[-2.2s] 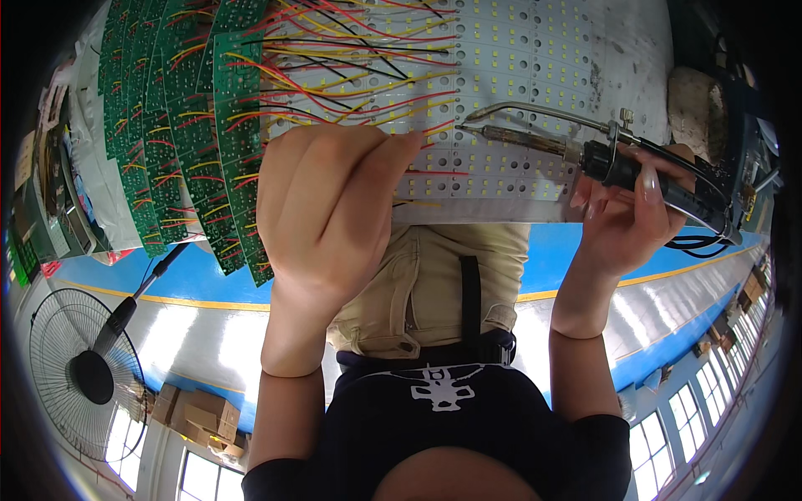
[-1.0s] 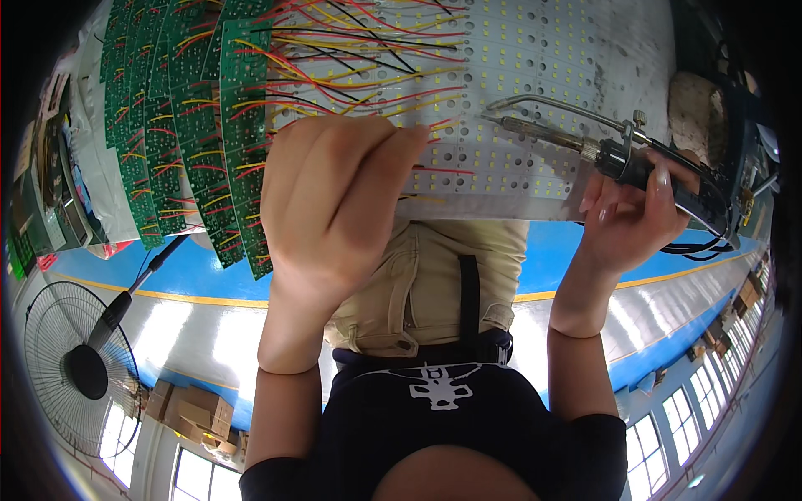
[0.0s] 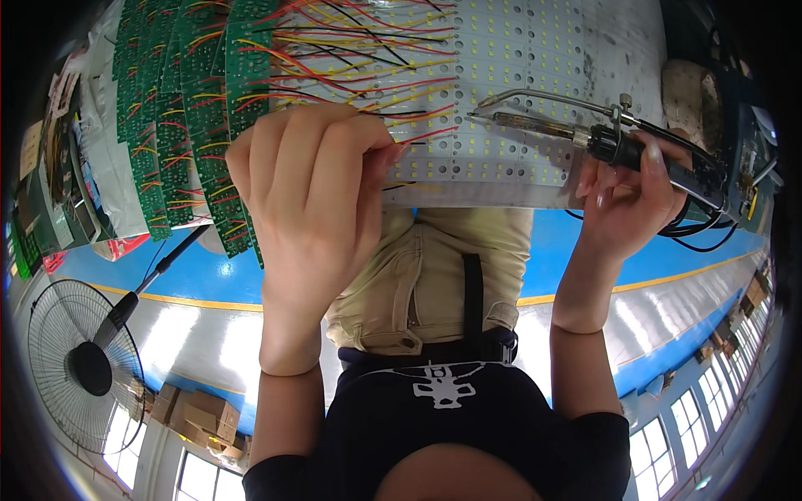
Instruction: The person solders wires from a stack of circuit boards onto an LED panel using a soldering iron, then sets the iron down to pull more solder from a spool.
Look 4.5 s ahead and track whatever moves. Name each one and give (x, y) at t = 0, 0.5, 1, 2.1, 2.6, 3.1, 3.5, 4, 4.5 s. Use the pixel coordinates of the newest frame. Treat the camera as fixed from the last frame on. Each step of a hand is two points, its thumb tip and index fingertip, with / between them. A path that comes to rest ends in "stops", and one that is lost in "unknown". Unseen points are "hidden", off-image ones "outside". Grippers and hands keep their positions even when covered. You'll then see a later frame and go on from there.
soldering iron with solder feed tube: (605, 143) (602, 143) (597, 146) (591, 153) (602, 147) (601, 140) (596, 138) (608, 139) (603, 142)
left hand: (375, 145)/(379, 138) (377, 147)/(387, 143) (387, 143)/(394, 139) (391, 147)/(394, 145) (393, 149)/(394, 145) (396, 148)/(396, 143) (390, 152)/(413, 127) (382, 161)/(427, 125) (384, 159)/(426, 122)
right hand: (645, 141)/(641, 142) (644, 141)/(638, 140) (636, 146)/(634, 144) (629, 147)/(630, 144) (643, 145)/(638, 143) (640, 143)/(635, 140) (635, 140)/(632, 139) (647, 146)/(643, 137) (640, 143)/(638, 141)

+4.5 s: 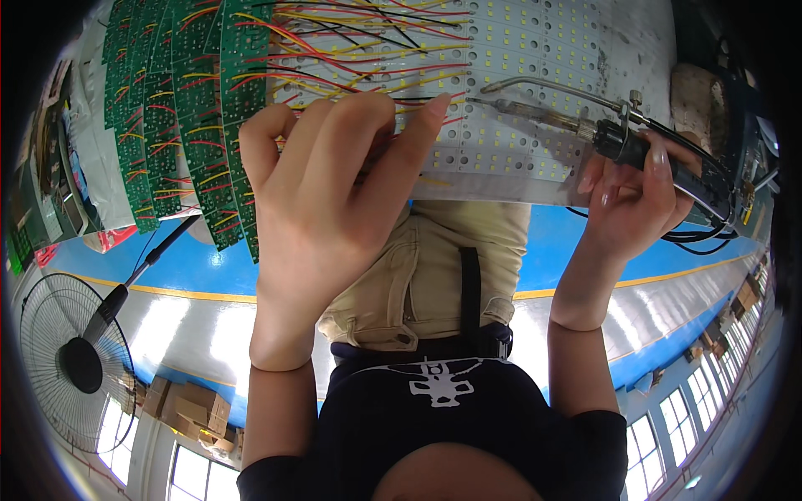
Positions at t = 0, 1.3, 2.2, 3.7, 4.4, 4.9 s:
soldering iron with solder feed tube: (610, 139) (607, 139) (605, 140) (621, 140) (606, 136) (594, 185)
left hand: (383, 148)/(431, 110) (396, 140)/(428, 107) (388, 146)/(442, 113) (300, 168)/(288, 152) (285, 183)/(263, 177) (416, 179)/(413, 125)
right hand: (648, 143)/(646, 141) (648, 143)/(646, 140) (643, 143)/(644, 140) (661, 155)/(653, 142) (649, 153)/(649, 142) (609, 226)/(635, 192)

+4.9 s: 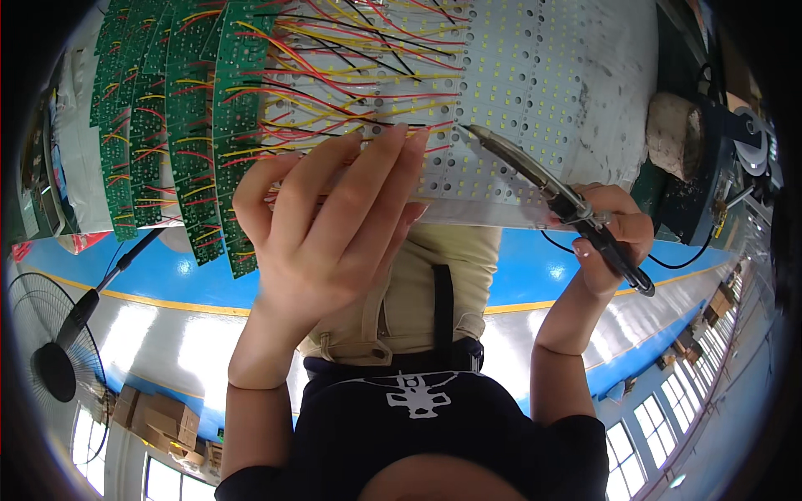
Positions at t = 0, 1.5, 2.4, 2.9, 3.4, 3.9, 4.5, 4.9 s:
soldering iron with solder feed tube: (570, 208) (570, 208) (567, 209) (574, 210) (611, 196) (636, 199) (630, 184) (623, 185)
red wire: hidden hidden hidden hidden hidden (280, 238) (387, 208) (412, 193)
left hand: (401, 199)/(402, 147) (398, 197)/(396, 143) (397, 199)/(395, 145) (399, 200)/(399, 144) (286, 205)/(272, 185) (242, 221)/(227, 213) (306, 212)/(304, 209) (356, 197)/(363, 192)
right hand: (583, 246)/(609, 215) (572, 249)/(599, 229) (571, 249)/(600, 229) (577, 244)/(606, 231) (624, 241)/(629, 203) (654, 235)/(647, 202) (643, 235)/(648, 199) (658, 212)/(642, 176)

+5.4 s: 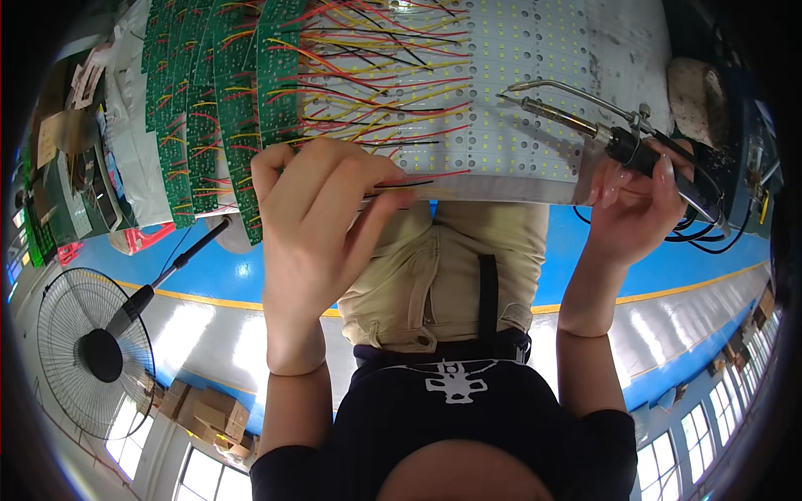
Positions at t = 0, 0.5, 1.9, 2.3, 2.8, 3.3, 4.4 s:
soldering iron with solder feed tube: (625, 147) (606, 159) (601, 166) (605, 171) (601, 173) (611, 170) (611, 168)
red wire: (436, 175) (442, 169) (438, 158) stops
black wire: (407, 184) (426, 176) stops
left hand: (394, 194)/(391, 174) (391, 174)/(400, 160) (403, 161)/(417, 152) (404, 163)/(418, 153) (400, 188)/(406, 152) (402, 190)/(406, 150) (398, 178)/(416, 154)
right hand: (662, 165)/(653, 147) (646, 167)/(640, 154) (640, 170)/(635, 160) (635, 170)/(636, 166) (649, 175)/(637, 162) (650, 172)/(651, 166) (646, 171)/(645, 157)

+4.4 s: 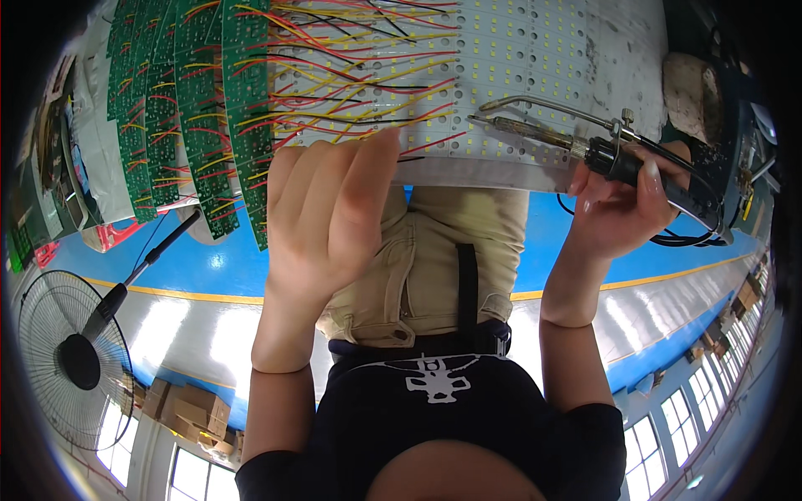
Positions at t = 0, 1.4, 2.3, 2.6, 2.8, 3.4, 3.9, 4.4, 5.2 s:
soldering iron with solder feed tube: (603, 157) (589, 161) (600, 166) (600, 162) (600, 158) (607, 159) (602, 157) (591, 158) (586, 163)
yellow wire: hidden hidden hidden hidden hidden (314, 200) (392, 205) (421, 177) (426, 137)
left hand: (374, 162)/(396, 134) (384, 155)/(395, 140) (382, 155)/(397, 140) (380, 159)/(392, 144) (361, 165)/(348, 145) (289, 223)/(279, 220) (337, 223)/(330, 219) (379, 197)/(388, 193) (387, 142)/(383, 147)

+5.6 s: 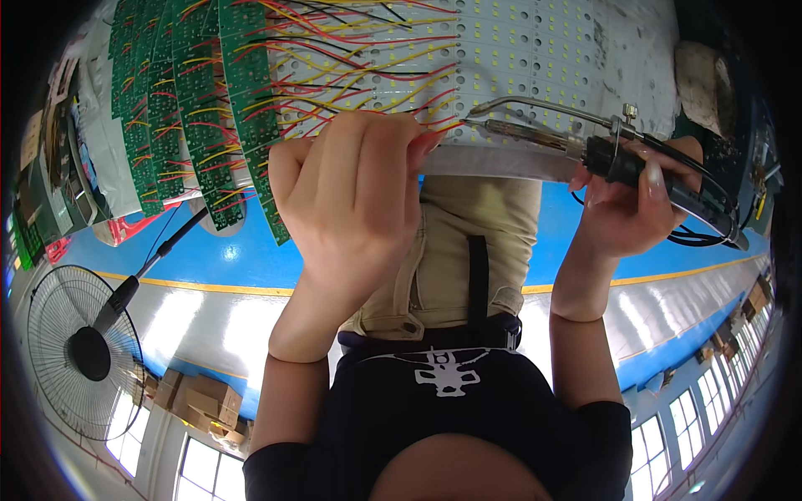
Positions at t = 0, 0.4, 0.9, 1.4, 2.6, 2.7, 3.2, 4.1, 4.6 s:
left hand: (410, 135)/(403, 136) (407, 136)/(402, 141) (407, 136)/(404, 138) (410, 133)/(404, 134) (418, 160)/(410, 156) (419, 159)/(409, 156) (411, 153)/(408, 152) stops

